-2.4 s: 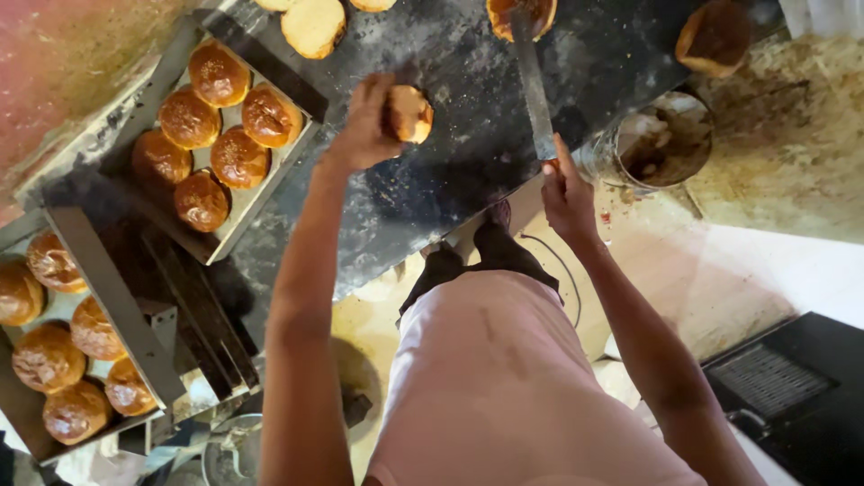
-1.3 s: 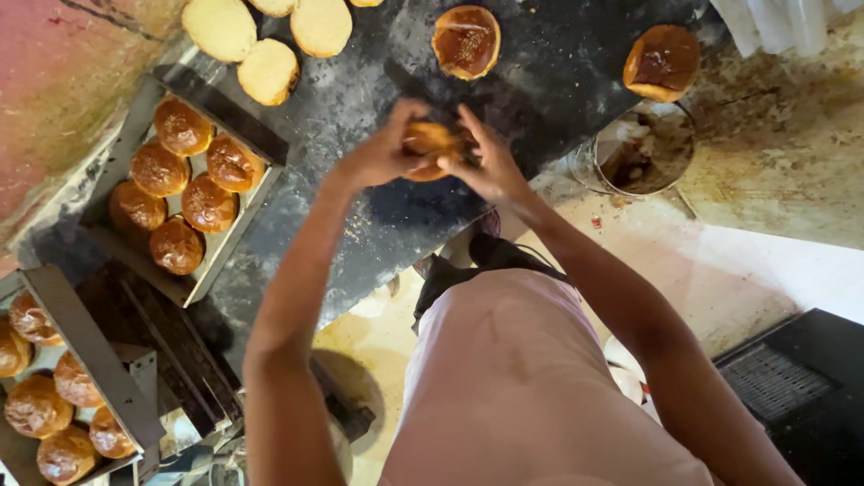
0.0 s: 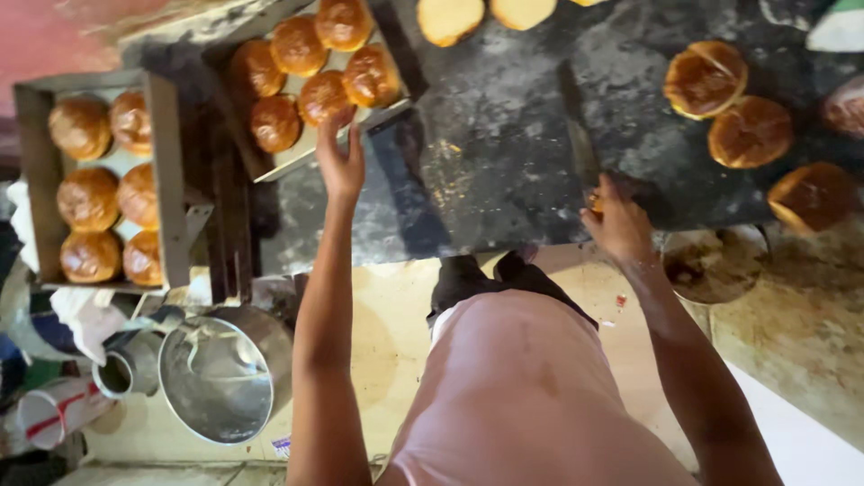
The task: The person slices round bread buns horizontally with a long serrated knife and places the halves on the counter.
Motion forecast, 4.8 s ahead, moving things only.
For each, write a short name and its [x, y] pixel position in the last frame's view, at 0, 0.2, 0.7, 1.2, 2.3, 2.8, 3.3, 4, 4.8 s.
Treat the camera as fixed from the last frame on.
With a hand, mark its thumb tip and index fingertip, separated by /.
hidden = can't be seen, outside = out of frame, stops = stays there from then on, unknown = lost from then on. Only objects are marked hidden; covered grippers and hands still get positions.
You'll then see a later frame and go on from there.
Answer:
long serrated knife with orange handle: [581, 138] [595, 126] [596, 122] [600, 123] [596, 116] [602, 120] [598, 113] [628, 162] [627, 129]
round glazed bun: [139, 196] [139, 196] [139, 196] [182, 214] [172, 218] [178, 228] [44, 218] [535, 141] [588, 125]
left hand: [359, 127]/[350, 112] [353, 94]/[332, 69] [237, 119]/[218, 108] [197, 213]/[168, 195] [187, 207]/[175, 207] [177, 223]/[180, 198] [15, 230]/[41, 203] [530, 141]/[519, 113] [586, 130]/[582, 95]
right hand: [583, 210]/[607, 173] [592, 194]/[607, 165] [573, 189]/[588, 164] [573, 194]/[592, 172] [572, 185]/[588, 161] [577, 186]/[594, 163] [576, 184]/[593, 161] [586, 222]/[582, 226] [616, 198]/[619, 192]

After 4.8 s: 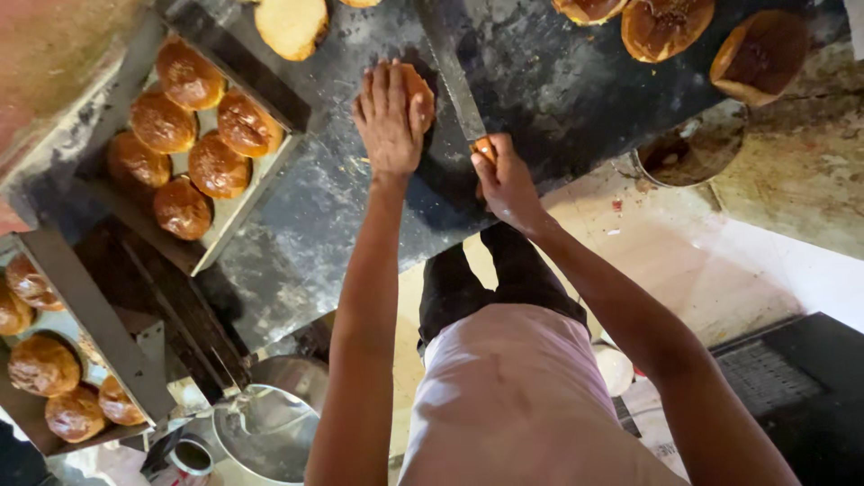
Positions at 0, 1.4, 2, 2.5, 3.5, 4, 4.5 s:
long serrated knife with orange handle: [454, 78] [417, 127] [403, 145] [367, 188] [606, 13] [605, 3] outside
round glazed bun: [405, 100] [402, 96] [398, 105] [404, 110] [463, 69] outside outside
left hand: [417, 96]/[394, 61] [405, 96]/[391, 62] [403, 100]/[386, 67] [415, 100]/[386, 62] [452, 103]/[440, 35] outside outside
right hand: [479, 154]/[483, 142] [451, 159]/[443, 129] [435, 187]/[429, 155] [428, 230]/[415, 198] [608, 90]/[623, 59] [606, 85]/[621, 56] [612, 85]/[632, 53]

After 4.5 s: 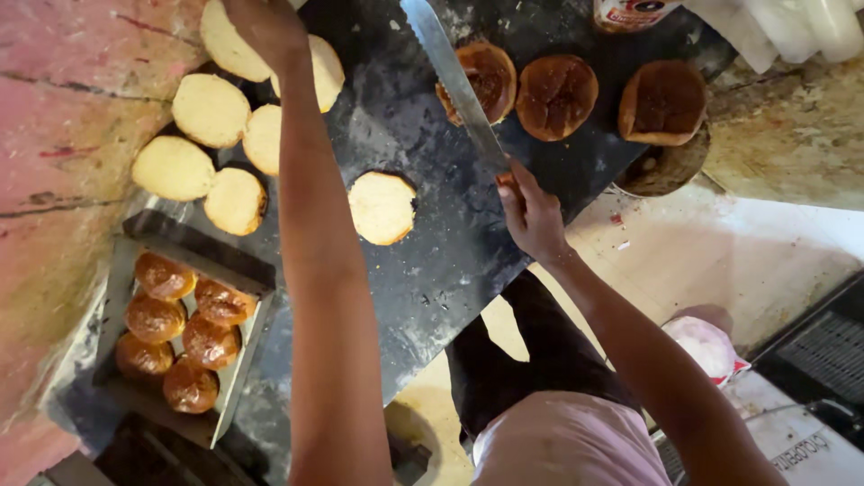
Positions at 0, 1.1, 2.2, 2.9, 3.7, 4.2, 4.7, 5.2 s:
long serrated knife with orange handle: [459, 92] [463, 100] [297, 222] [352, 246] [386, 230] [378, 230] [377, 235] [361, 264]
round glazed bun: [236, 38] [247, 78] hidden hidden hidden hidden hidden hidden
bottom bun half: [382, 208] hidden [269, 155] hidden hidden hidden hidden hidden
round glazed bun: [190, 386] [190, 386] [190, 386] [188, 395] [358, 238] [363, 246] [354, 246] [353, 244]
right hand: [504, 192]/[510, 160] [499, 184]/[503, 155] [357, 273]/[355, 256] [380, 286]/[378, 266] [424, 290]/[426, 261] [422, 287]/[420, 254] [425, 286]/[419, 255] [400, 289]/[389, 261]

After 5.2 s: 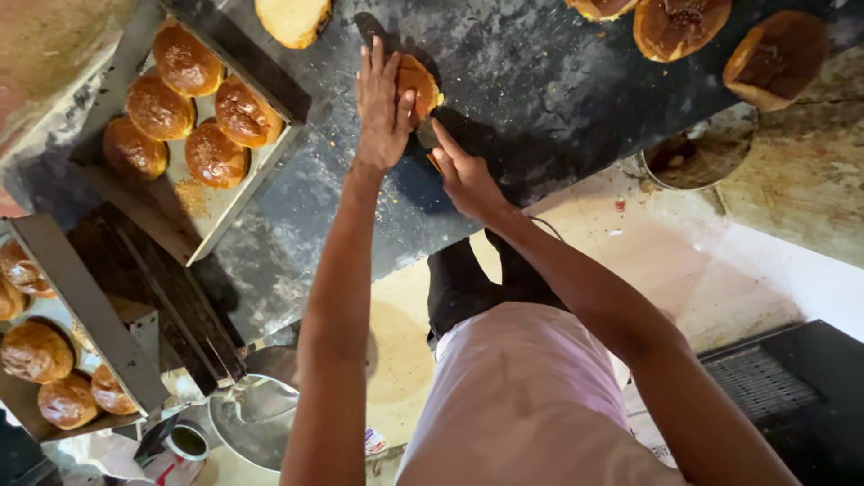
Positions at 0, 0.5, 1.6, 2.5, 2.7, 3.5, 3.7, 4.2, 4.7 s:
long serrated knife with orange handle: [412, 111] [407, 124] [552, 65] [553, 21] [550, 17] [523, 8] [522, 13] [527, 35] [535, 33]
round glazed bun: [408, 89] [408, 88] [411, 81] [364, 54] [343, 30] [335, 32] stops
round glazed bun: [216, 154] [216, 154] [216, 154] [216, 154] [216, 154] [206, 141] [202, 136] [211, 126] [214, 138]
left hand: [412, 92]/[398, 54] [406, 88]/[394, 50] [450, 96]/[388, 54] [365, 82]/[353, 27] [322, 20]/outside [245, 110]/[193, 78] [241, 153]/[188, 105] [237, 144]/[201, 95] [223, 137]/[179, 110]
right hand: [440, 154]/[439, 122] [432, 171]/[430, 136] [594, 154]/[596, 120] [569, 99]/[577, 65] [568, 98]/[575, 63] [546, 100]/[553, 65] [543, 98]/[551, 66] [541, 102]/[551, 72] [542, 95]/[554, 67]

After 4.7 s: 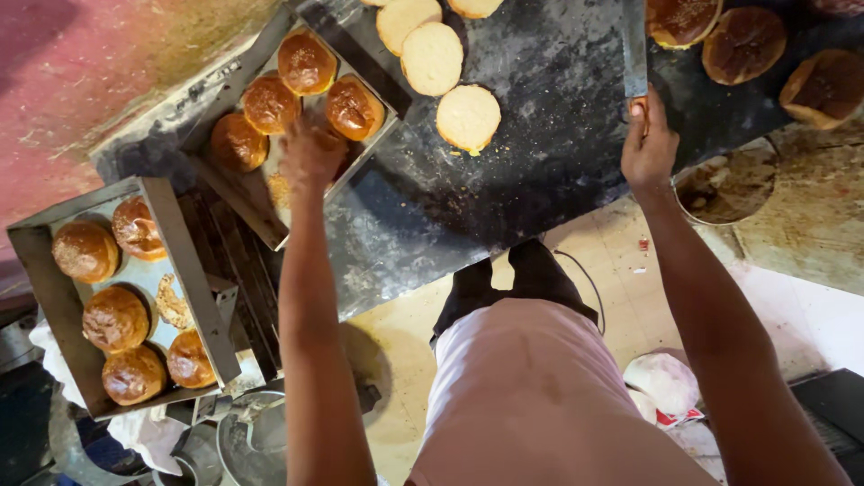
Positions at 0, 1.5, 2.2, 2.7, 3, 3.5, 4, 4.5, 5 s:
long serrated knife with orange handle: [635, 54] [632, 69] [621, 101] [585, 95] [580, 101] [579, 176] [707, 112] stops
round glazed bun: [315, 146] [610, 68] [605, 71] [593, 68] [590, 66] [587, 73] [596, 87] [540, 47] [498, 32]
left hand: [333, 141]/[299, 115] [607, 71]/[606, 43] [603, 65]/[598, 33] [594, 69]/[590, 38] [594, 71]/[588, 37] [552, 43]/[551, 3] [613, 118]/[621, 55] [559, 50]/[565, 16] [610, 132]/[634, 93]
right hand: [638, 107]/[649, 84] [627, 143]/[637, 120] [626, 149]/[632, 121] [595, 142]/[598, 117] [591, 146]/[592, 120] [627, 234]/[628, 202] [713, 199]/[716, 174] [721, 191]/[720, 166] [725, 191]/[725, 165]

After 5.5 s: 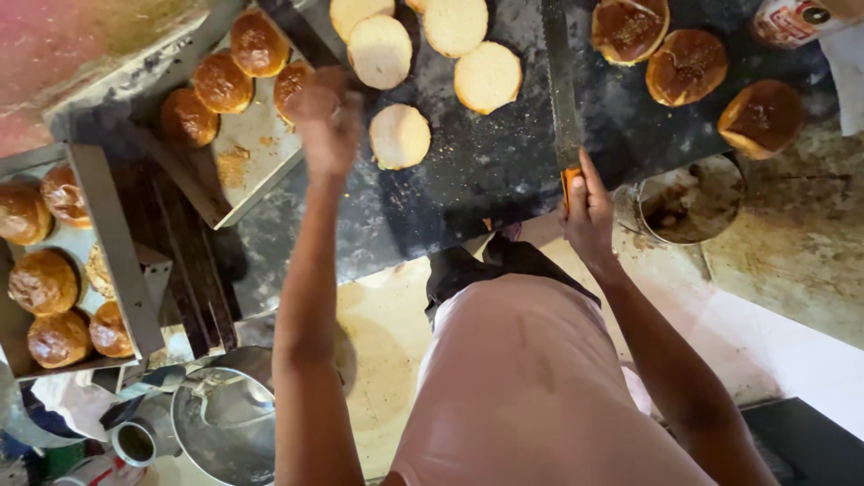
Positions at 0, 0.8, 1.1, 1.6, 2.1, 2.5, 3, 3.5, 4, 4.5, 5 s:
long serrated knife with orange handle: [562, 94] [508, 124] [497, 110] [489, 110] [581, 142] [631, 160] [635, 145] [619, 173] [596, 154] [574, 182] [566, 227]
round glazed bun: [300, 92] [283, 72] [306, 141] [297, 178] [502, 150] [590, 141] [597, 135] stops
left hand: [357, 107]/[346, 96] [310, 87]/[244, 70] [303, 156]/[272, 108] [306, 202]/[281, 167] [487, 147]/[484, 148] [577, 150]/[571, 120] [614, 141]/[617, 106] [614, 138]/[613, 100] [608, 137]/[607, 98] [610, 141]/[609, 98] [613, 144]/[611, 100]
right hand: [576, 179]/[578, 149] [505, 200]/[518, 172] [488, 189]/[501, 159] [482, 187]/[494, 156] [558, 228]/[578, 202] [612, 230]/[631, 213] [606, 220]/[624, 203] [602, 231]/[618, 212] [585, 199]/[597, 180] [563, 224]/[578, 204] [566, 293]/[580, 271]

